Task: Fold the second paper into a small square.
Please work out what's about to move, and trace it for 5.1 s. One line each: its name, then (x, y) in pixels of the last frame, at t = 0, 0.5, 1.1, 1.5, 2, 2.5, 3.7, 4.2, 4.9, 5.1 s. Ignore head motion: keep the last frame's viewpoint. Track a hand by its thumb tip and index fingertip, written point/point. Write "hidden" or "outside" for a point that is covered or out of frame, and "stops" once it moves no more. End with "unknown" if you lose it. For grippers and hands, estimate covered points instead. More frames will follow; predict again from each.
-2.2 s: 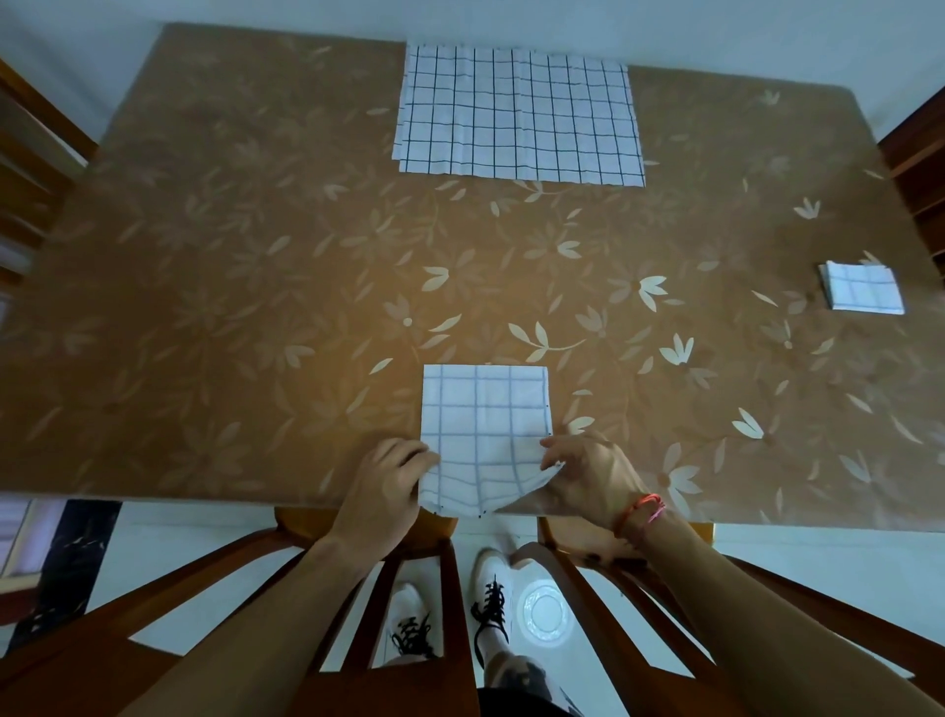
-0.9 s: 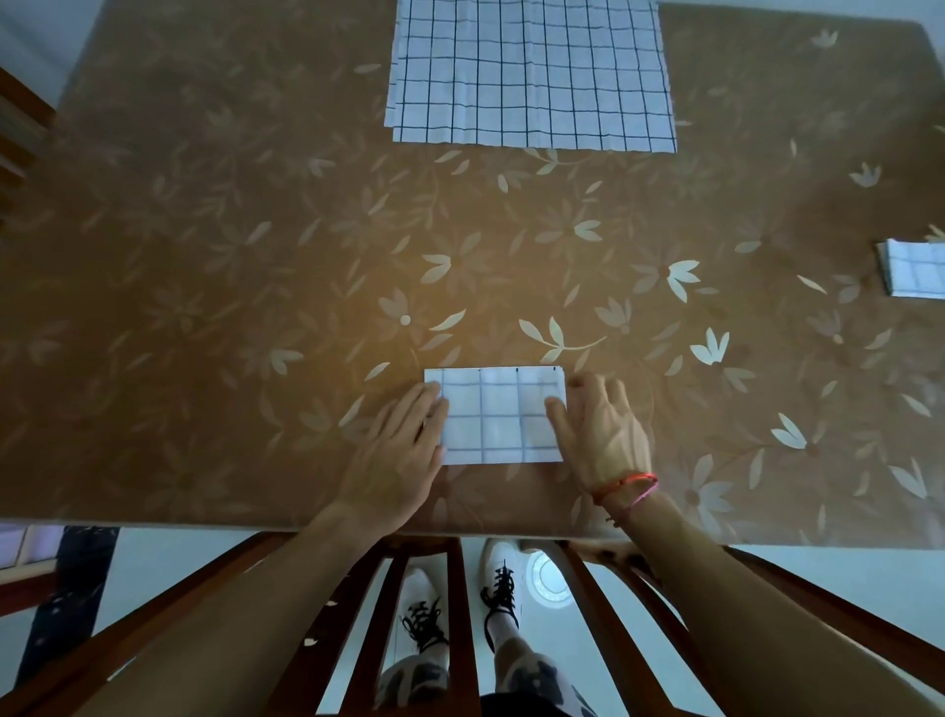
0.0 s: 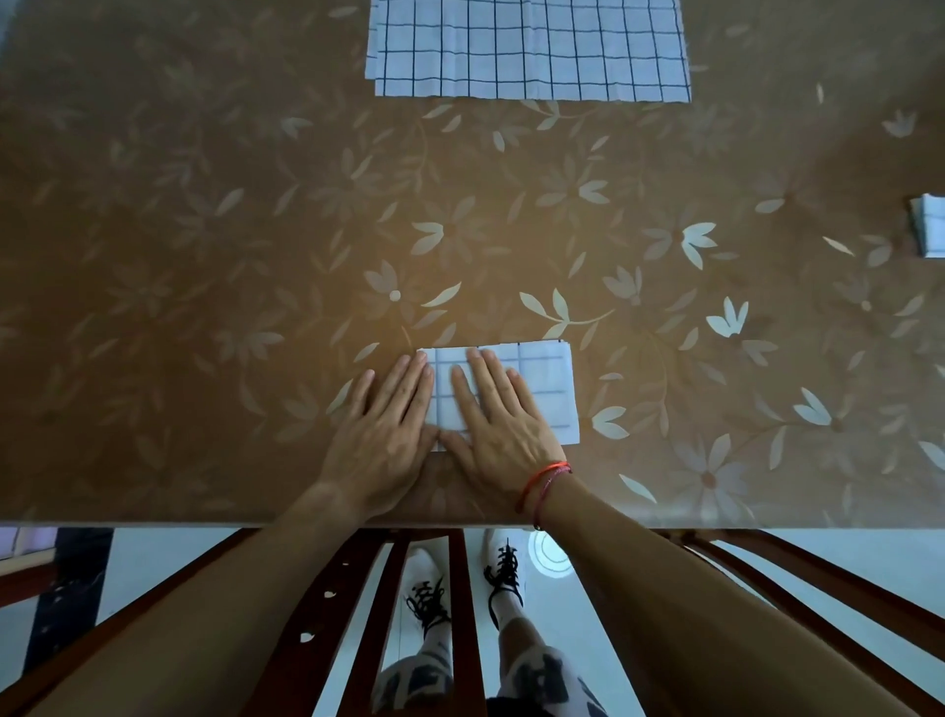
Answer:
white grid-patterned paper sheet: (502, 395) (497, 396) (501, 397) (499, 396) (504, 398) (521, 404) (513, 414) (511, 400) (515, 395) (516, 394)
left hand: (430, 417)/(419, 369) (435, 420)/(422, 366) (440, 420)/(428, 356) (440, 418)/(426, 354) (442, 415)/(431, 353) (478, 484)/(482, 436) (468, 443)/(463, 456) (459, 411)/(452, 426) (467, 420)/(470, 376) (466, 419)/(469, 371)
right hand: (445, 429)/(465, 373) (531, 419)/(560, 357) (536, 372)/(515, 331) (554, 358)/(558, 362) (536, 356)/(523, 360) (559, 434)/(558, 426) (554, 467)/(559, 452) (550, 412)/(560, 423) (544, 396)/(558, 408) (553, 377)/(576, 383)

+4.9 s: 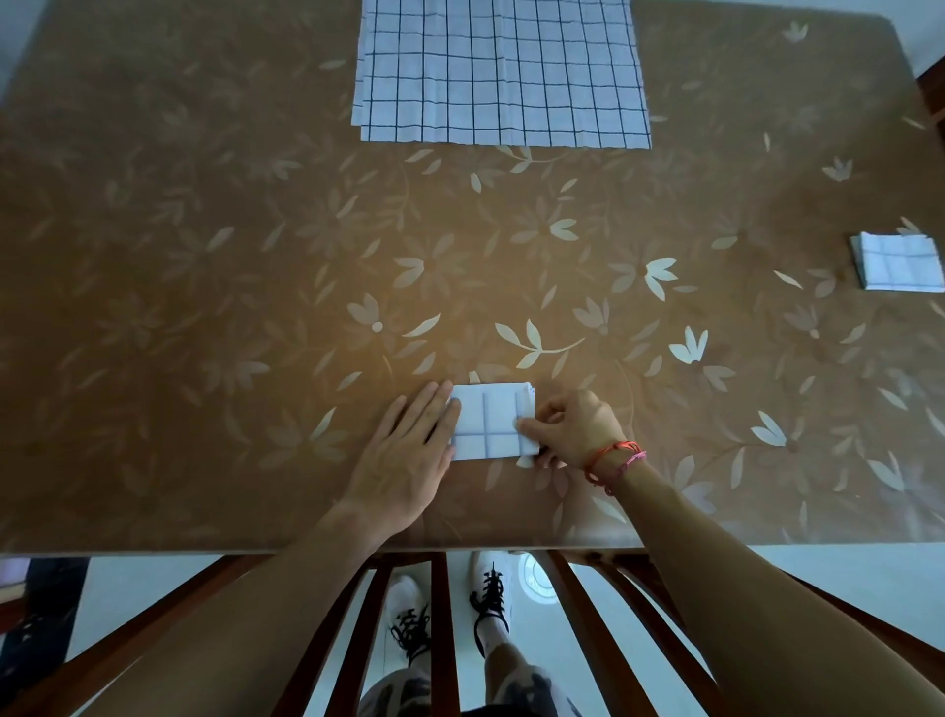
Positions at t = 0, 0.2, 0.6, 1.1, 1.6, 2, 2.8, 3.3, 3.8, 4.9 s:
white grid-patterned paper sheet: (492, 421) (492, 420) (495, 415) (484, 423) (487, 421) (489, 427) (568, 434) (627, 439) (612, 397) (611, 405)
left hand: (445, 445)/(448, 403) (445, 444)/(448, 399) (445, 437)/(446, 395) (444, 440)/(442, 397) (445, 434)/(451, 402) (447, 413)/(455, 402) (538, 410)/(512, 373) (577, 435)/(573, 430) (565, 396)/(564, 391) (569, 393)/(569, 393)
right hand: (518, 422)/(532, 433) (526, 404)/(547, 409) (461, 429)/(460, 385) (491, 437)/(504, 386) (504, 435)/(515, 380) (513, 421)/(509, 357) (619, 426)/(623, 424) (671, 438)/(683, 456) (647, 395)/(654, 399) (647, 399)/(650, 391)

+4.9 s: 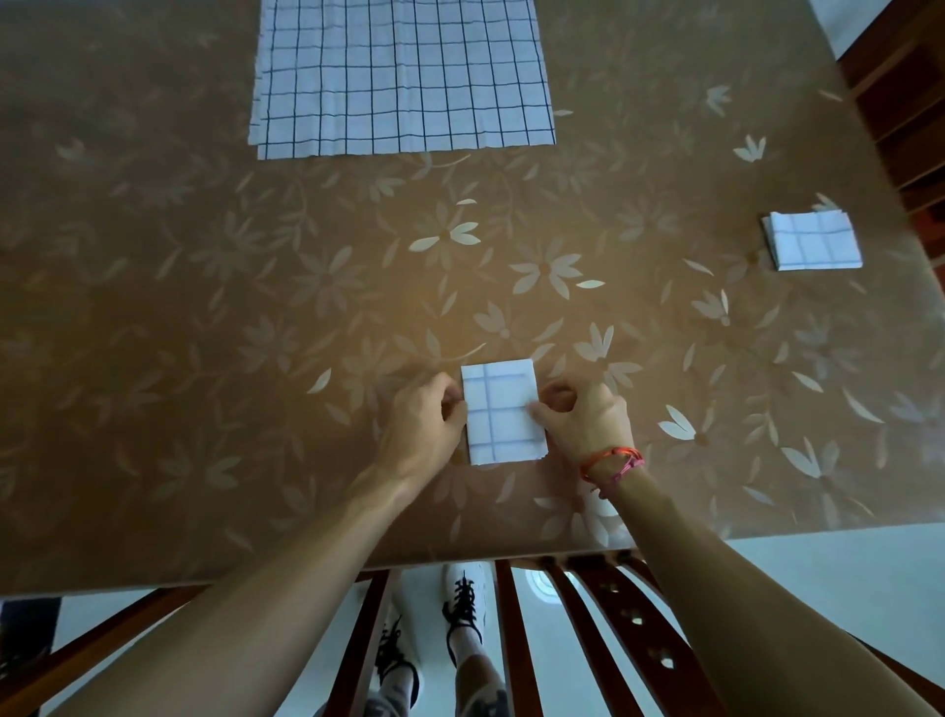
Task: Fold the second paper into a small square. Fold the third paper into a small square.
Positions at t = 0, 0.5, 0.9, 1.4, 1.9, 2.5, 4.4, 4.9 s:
white grid-patterned paper sheet: (503, 411) (499, 413) (496, 414) (498, 412) (502, 414) (500, 410) (459, 437) (459, 437)

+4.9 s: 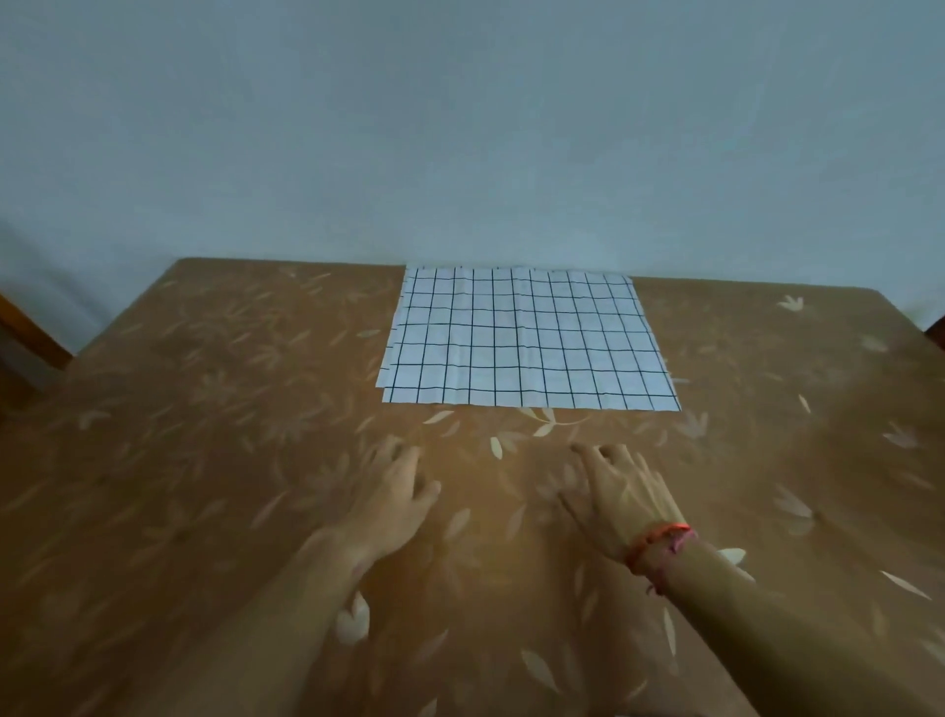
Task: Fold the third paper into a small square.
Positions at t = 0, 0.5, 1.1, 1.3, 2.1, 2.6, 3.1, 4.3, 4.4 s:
white grid-patterned paper sheet: (526, 337) (525, 341) (525, 351) (522, 361) (431, 530) (273, 711) outside outside outside
left hand: (439, 475)/(426, 472) (458, 410)/(446, 386) (422, 407)/(426, 404) (431, 426)/(440, 422) (195, 595)/(217, 580) outside outside outside outside
right hand: (632, 563)/(631, 530) (527, 424)/(535, 389) (504, 434)/(528, 380) (463, 434)/(468, 381) outside/(370, 686) outside outside outside outside

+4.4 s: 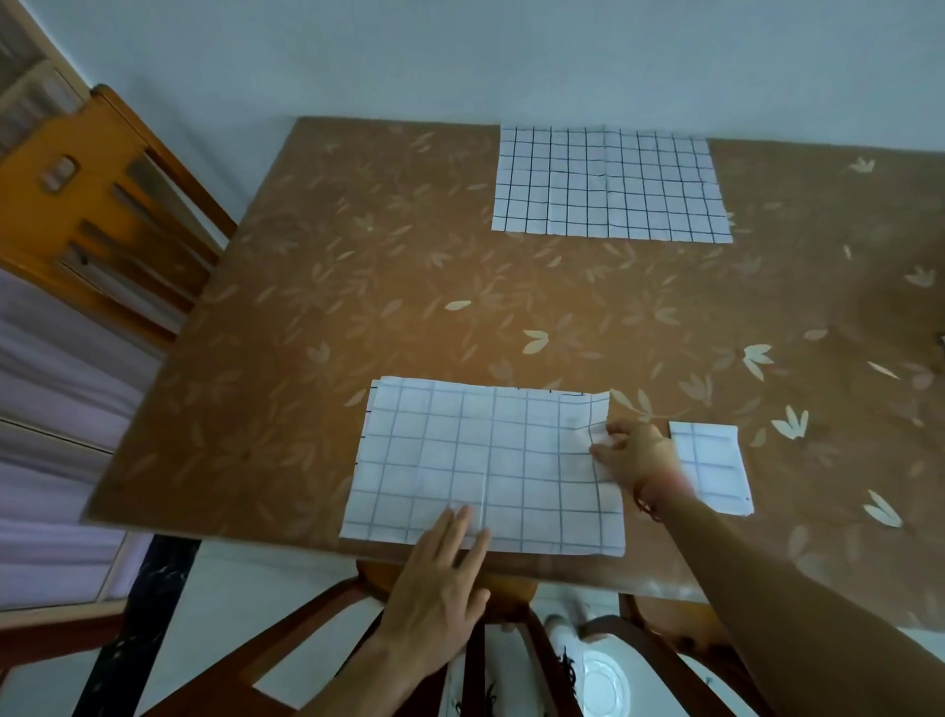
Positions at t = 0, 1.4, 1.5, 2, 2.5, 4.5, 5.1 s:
left hand: (491, 581)/(488, 516) (414, 587)/(376, 526) (408, 588)/(368, 527) (402, 581)/(368, 525) (493, 562)/(485, 505) (443, 555)/(456, 553) (433, 490)/(430, 492)
right hand: (592, 445)/(603, 431) (516, 615)/(528, 534) (541, 618)/(557, 537) (581, 611)/(598, 537) (612, 499)/(617, 513) (616, 537)/(624, 526) (570, 484)/(576, 475)

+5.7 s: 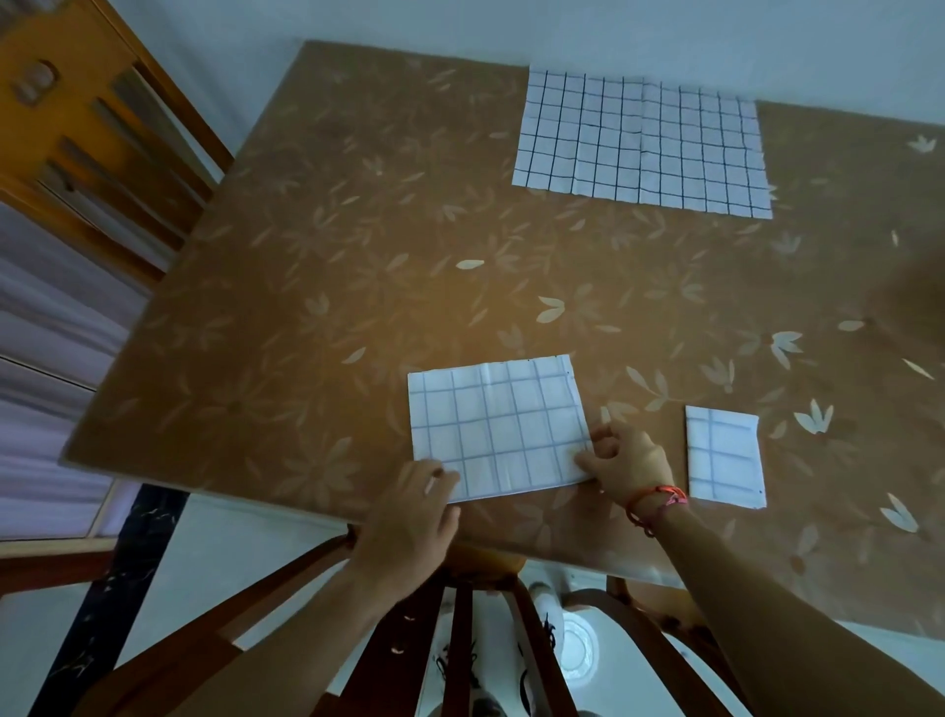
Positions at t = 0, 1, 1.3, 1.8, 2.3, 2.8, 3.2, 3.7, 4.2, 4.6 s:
white grid-patterned paper sheet: (499, 429) (500, 427) (500, 426) (499, 431) (499, 429) (499, 427) (503, 428) (513, 438) (526, 485) (520, 484)
left hand: (452, 508)/(456, 478) (486, 559)/(471, 499) (458, 562)/(445, 493) (450, 560)/(429, 492) (502, 529)/(490, 468) (497, 526)/(490, 473) (494, 520)/(485, 468) (534, 506)/(515, 454) (470, 537)/(495, 496) (451, 529)/(466, 509)
right hand: (577, 452)/(590, 437) (480, 559)/(490, 491) (532, 548)/(555, 480) (565, 534)/(595, 469) (586, 452)/(592, 452) (582, 427)/(592, 435) (575, 438)/(585, 437) (553, 519)/(558, 501) (616, 548)/(618, 550) (570, 565)/(577, 509)

